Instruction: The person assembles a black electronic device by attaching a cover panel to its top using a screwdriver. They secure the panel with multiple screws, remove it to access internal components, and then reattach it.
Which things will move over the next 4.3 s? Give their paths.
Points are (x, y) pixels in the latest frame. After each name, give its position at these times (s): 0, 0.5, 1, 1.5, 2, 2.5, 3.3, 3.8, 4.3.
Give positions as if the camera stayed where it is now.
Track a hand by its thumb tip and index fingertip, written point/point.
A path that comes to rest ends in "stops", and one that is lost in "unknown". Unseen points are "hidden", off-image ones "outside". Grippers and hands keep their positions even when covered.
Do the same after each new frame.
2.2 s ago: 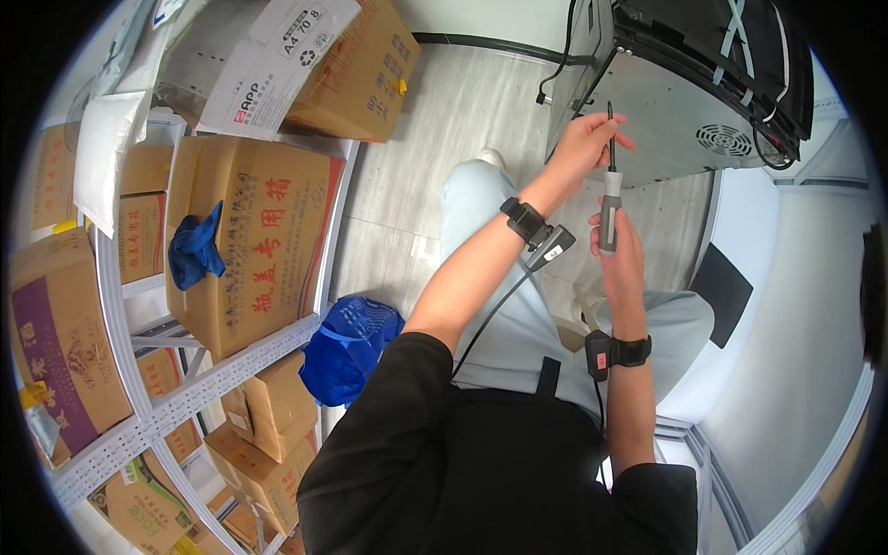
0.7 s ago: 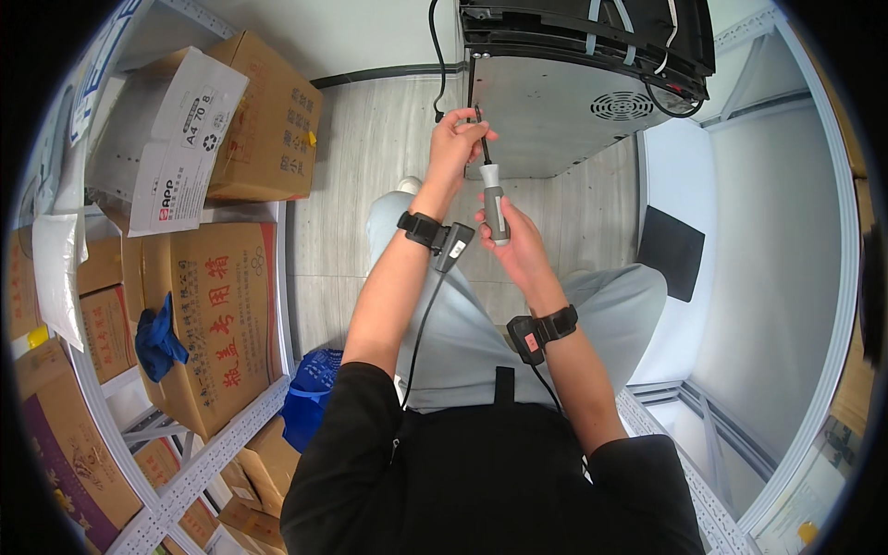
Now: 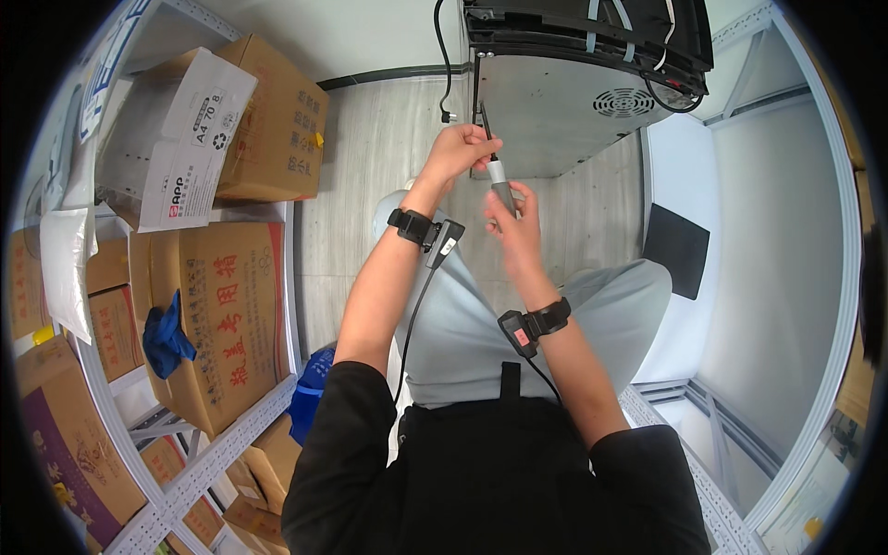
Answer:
grey-handled screwdriver: (497, 171) (497, 179) (503, 177) (503, 189) (541, 233) (579, 234) (525, 201) (485, 196) (486, 195)
left hand: (495, 141)/(496, 140) (501, 155)/(497, 140) (506, 163)/(498, 136) (500, 155)/(506, 147) (505, 165)/(513, 172) (499, 222)/(498, 225) (493, 161)/(502, 164) (478, 158)/(481, 153) (480, 157)/(483, 149)
right hand: (500, 189)/(505, 187) (511, 199)/(499, 204) (504, 207)/(512, 197) (517, 216)/(503, 213) (553, 253)/(544, 254) (586, 254)/(574, 252) (541, 220)/(525, 224) (494, 210)/(485, 217) (494, 211)/(484, 216)

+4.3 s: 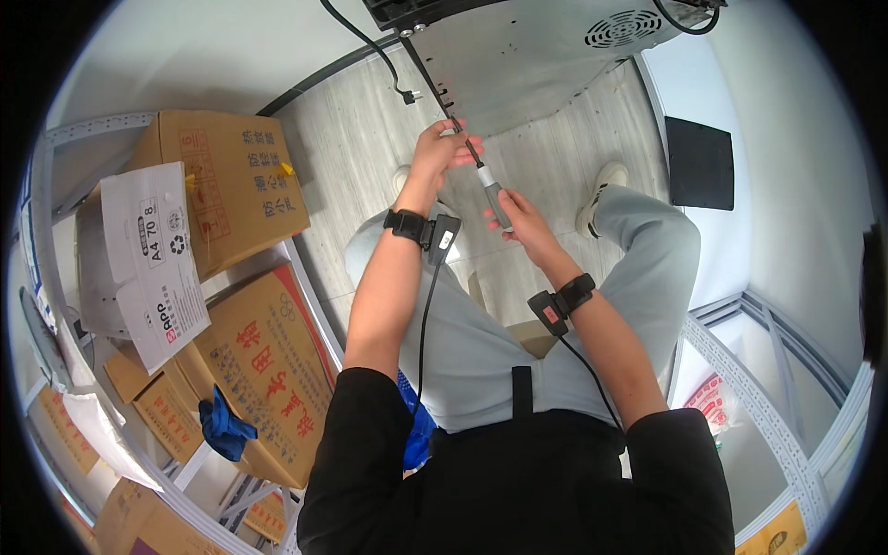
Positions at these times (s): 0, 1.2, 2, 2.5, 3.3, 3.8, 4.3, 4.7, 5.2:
grey-handled screwdriver: (486, 175) (492, 169) (488, 170) (487, 171) (482, 172) (485, 175) (494, 181) (522, 203) (576, 199)
left hand: (464, 133)/(464, 122) (465, 120)/(472, 106) (469, 127)/(475, 118) (467, 119)/(472, 117) (465, 123)/(462, 114) (463, 127)/(464, 116) (460, 115)/(465, 112) (485, 139)/(492, 146) (508, 174)/(505, 178)
right hand: (501, 191)/(492, 197) (505, 193)/(500, 188) (512, 196)/(491, 200) (511, 192)/(488, 202) (506, 192)/(490, 190) (510, 189)/(485, 195) (499, 207)/(506, 189) (526, 229)/(534, 214) (580, 217)/(582, 211)

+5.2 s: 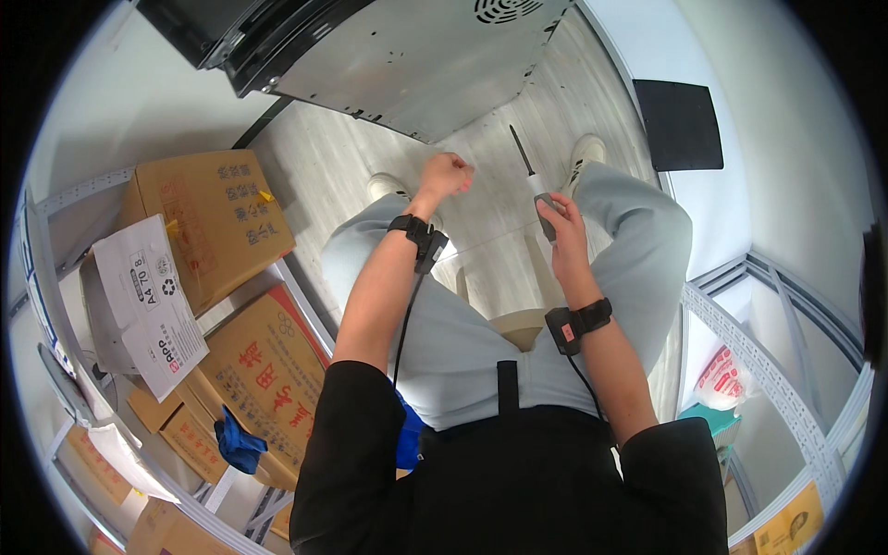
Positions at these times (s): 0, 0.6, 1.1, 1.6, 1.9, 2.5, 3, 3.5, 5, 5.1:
grey-handled screwdriver: (536, 183) (490, 183) (441, 176) (438, 172) (438, 171) (435, 173) (438, 175) (460, 180) (482, 179) (482, 179)
left hand: (468, 169)/(467, 173) (432, 136)/(445, 129) (404, 130)/(404, 127) (402, 127)/(402, 127) (399, 126)/(401, 125) (410, 135)/(410, 134) (413, 138)/(411, 131) (397, 125)/(400, 126) stops
right hand: (541, 201)/(546, 195) (507, 199)/(503, 192) (458, 187)/(451, 191) (456, 182)/(448, 189) (446, 189)/(451, 182) (468, 176)/(451, 195) (444, 194)/(450, 192) (463, 204)/(475, 190) (488, 202)/(493, 192) (488, 201)/(493, 192)

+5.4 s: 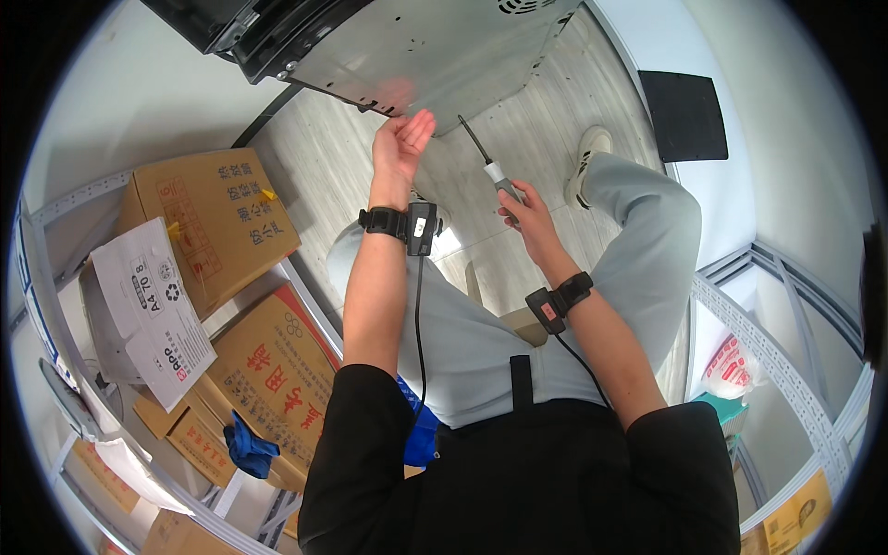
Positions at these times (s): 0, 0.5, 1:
left hand: (401, 119)/(409, 115) (396, 120)/(406, 115) (411, 130)/(420, 131)

